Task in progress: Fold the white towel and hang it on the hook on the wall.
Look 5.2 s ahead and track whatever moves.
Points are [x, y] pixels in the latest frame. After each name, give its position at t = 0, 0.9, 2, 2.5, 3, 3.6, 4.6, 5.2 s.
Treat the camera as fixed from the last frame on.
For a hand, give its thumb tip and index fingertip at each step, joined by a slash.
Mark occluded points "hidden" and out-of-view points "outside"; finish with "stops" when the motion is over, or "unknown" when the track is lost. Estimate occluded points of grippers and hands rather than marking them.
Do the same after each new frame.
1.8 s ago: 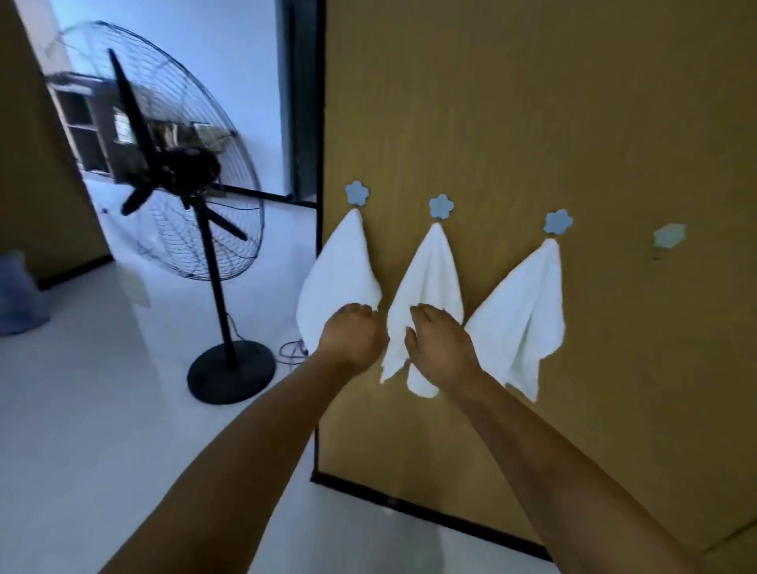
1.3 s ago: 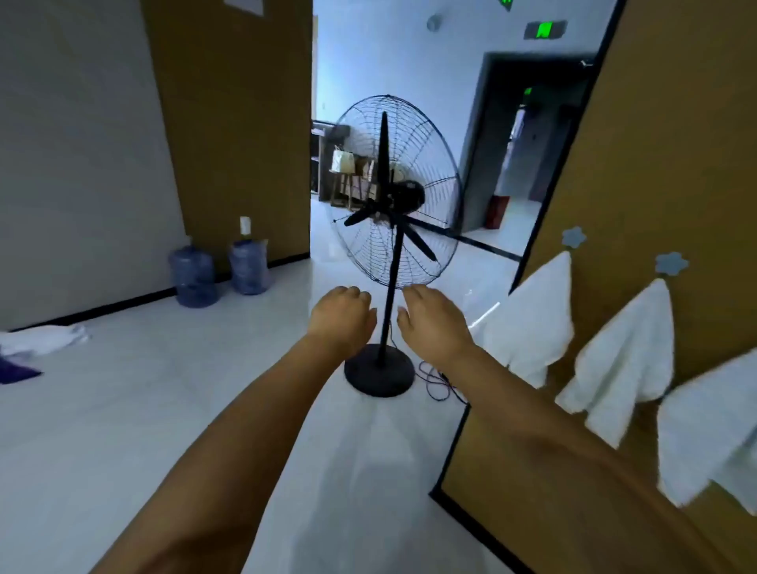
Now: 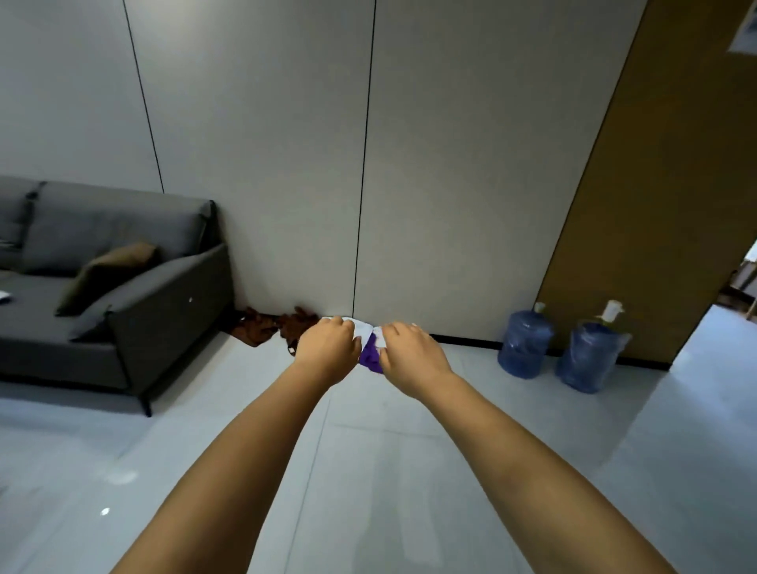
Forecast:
white towel: [361, 331] [361, 331] [361, 331] [361, 331] [361, 331] [361, 331] [344, 337] [344, 336]
left hand: [357, 331]/[345, 328] [320, 244]/[314, 248] [329, 264]/[327, 266] [325, 361]/[326, 355] [323, 347]/[324, 345] [317, 357]/[317, 355] [322, 349]/[317, 353] [336, 326]/[332, 324]
right hand: [386, 341]/[384, 329] [336, 244]/[340, 246] [349, 267]/[348, 262] [346, 348]/[346, 343] [341, 350]/[342, 348] [339, 357]/[338, 355] [341, 348]/[342, 350] [334, 317]/[337, 317]

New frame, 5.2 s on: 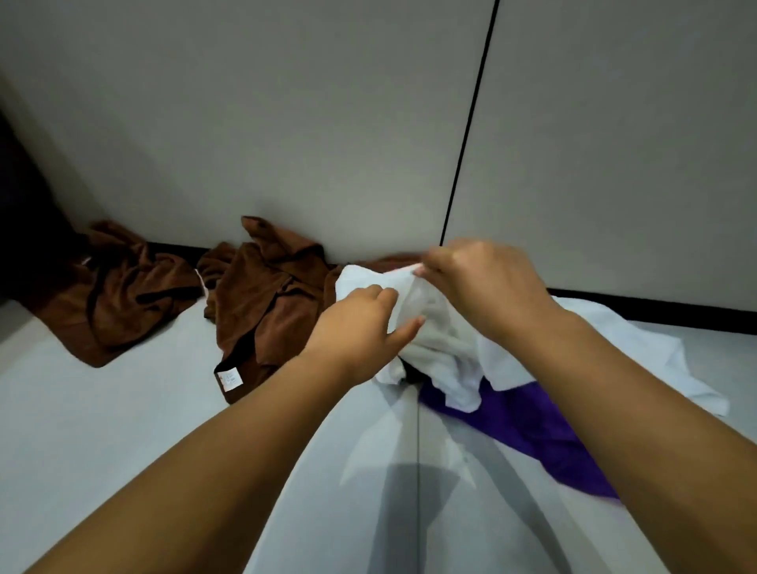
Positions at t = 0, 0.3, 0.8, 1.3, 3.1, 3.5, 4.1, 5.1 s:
white towel: [435, 337] [458, 314] [436, 371] [459, 361] [418, 341] hidden hidden [411, 364]
left hand: [423, 309]/[394, 293] [414, 224]/[405, 261] [425, 272]/[377, 288] [369, 261]/[368, 258] [132, 251]/[130, 269] unknown
right hand: [413, 260]/[425, 259] [426, 173]/[448, 184] [446, 248]/[480, 271] [487, 231]/[524, 267] [657, 306]/[710, 344] unknown

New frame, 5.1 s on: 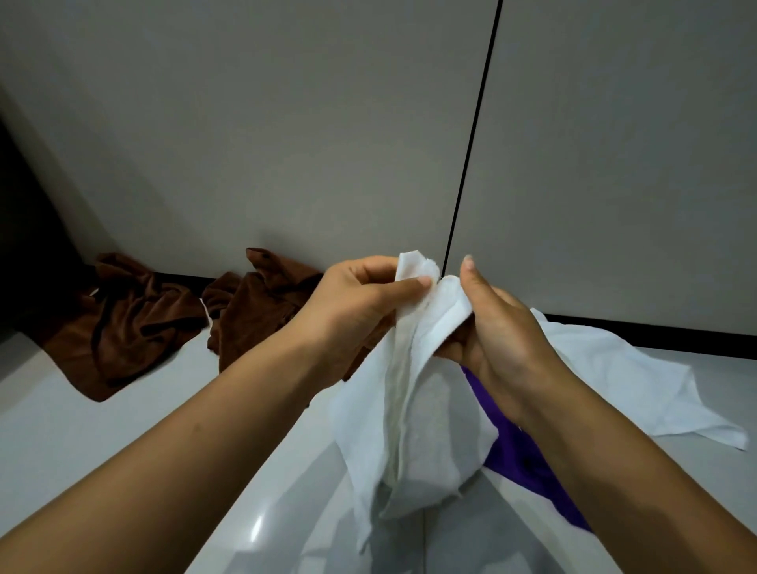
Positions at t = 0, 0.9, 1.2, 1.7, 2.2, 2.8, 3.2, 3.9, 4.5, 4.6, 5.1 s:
white towel: [414, 402] [394, 413] [369, 399] [357, 365] [370, 381] [395, 350] [400, 361] [387, 347] [412, 400] [417, 412] [464, 434]
left hand: [426, 281]/[437, 278] [387, 289]/[396, 304] [380, 224]/[405, 233] [360, 163]/[394, 167] [262, 198]/[282, 208] [213, 252]/[232, 239] [226, 230]/[246, 223] [198, 240]/[218, 225] [200, 309]/[215, 291] [216, 332]/[231, 323] [462, 304]/[467, 306]
right hand: [456, 258]/[410, 282] [406, 297]/[401, 291] [363, 295]/[385, 255] [318, 402]/[316, 391] [412, 449]/[431, 445] [528, 282]/[554, 279] [546, 268]/[579, 277] [560, 273]/[575, 301] [576, 219]/[576, 243] [540, 221]/[551, 246] [449, 250]/[444, 253]

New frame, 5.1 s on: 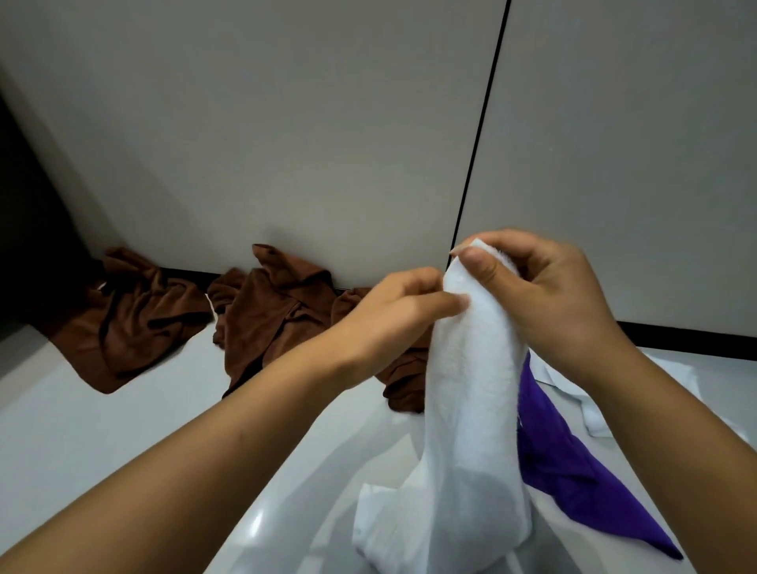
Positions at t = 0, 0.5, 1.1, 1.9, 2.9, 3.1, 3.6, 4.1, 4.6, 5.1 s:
white towel: [471, 426] [420, 411] [369, 388] [430, 368] [477, 422] [458, 409] [384, 378] [388, 386] [379, 382] [349, 385]
left hand: [469, 299]/[474, 302] [443, 224]/[436, 259] [253, 181]/[257, 214] [231, 302]/[243, 318] [455, 368]/[450, 399] [385, 310]/[369, 347] [338, 258]/[298, 274] [361, 260]/[298, 280] [361, 267]/[292, 282] [394, 275]/[332, 284]
right hand: [458, 247]/[453, 250] [458, 277]/[445, 297] [485, 369]/[516, 393] [581, 202]/[563, 233] [535, 203]/[521, 240] [540, 217]/[528, 250] [519, 282]/[524, 281] [548, 299]/[587, 294] [590, 320]/[579, 293] [457, 269]/[469, 254]

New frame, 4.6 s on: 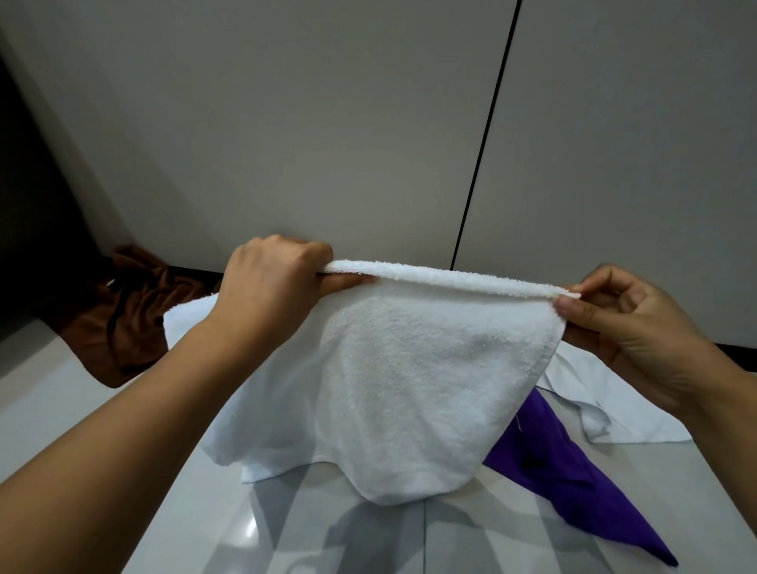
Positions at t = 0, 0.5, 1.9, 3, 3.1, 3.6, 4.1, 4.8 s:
white towel: [384, 379] [355, 382] [365, 442] hidden hidden hidden hidden hidden
left hand: [369, 268]/[301, 282] [401, 277]/[341, 284] [361, 363]/[331, 371] unknown
right hand: [587, 323]/[578, 298] [461, 272]/[473, 259] [407, 395]/[400, 372] unknown

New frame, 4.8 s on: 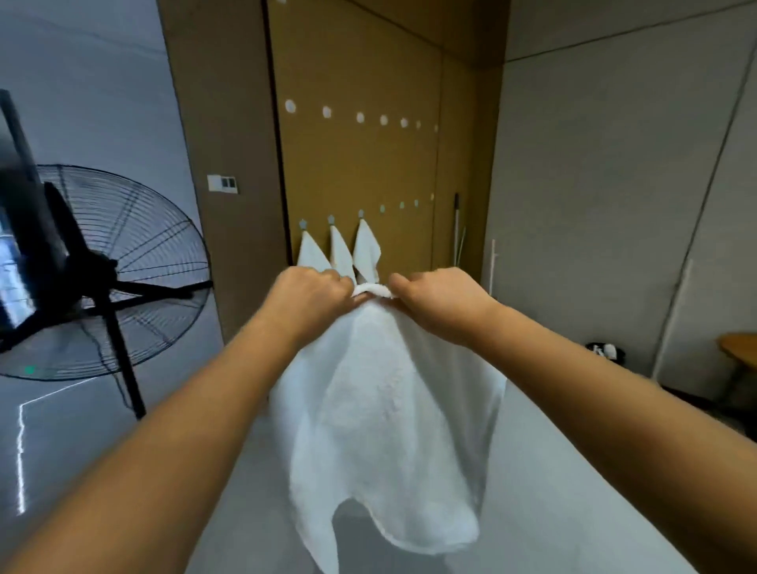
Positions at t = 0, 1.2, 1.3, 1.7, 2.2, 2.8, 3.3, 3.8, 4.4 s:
white towel: [384, 414] [438, 261] [446, 255] [433, 250] [414, 236] [408, 229] [396, 229] [394, 233] [391, 235]
left hand: [360, 295]/[324, 299] [433, 211]/[417, 217] [435, 212]/[422, 216] [428, 217]/[415, 220] [403, 211]/[394, 214] [400, 207]/[389, 213] [385, 208]/[379, 215] [381, 212]/[381, 218] [381, 215]/[381, 222]
right hand: [394, 292]/[392, 282] [444, 212]/[443, 207] [448, 209]/[447, 205] [436, 217]/[436, 214] [412, 208]/[412, 206] [403, 207]/[403, 207] [393, 208]/[391, 211] [387, 210]/[391, 216] [385, 215]/[388, 219]

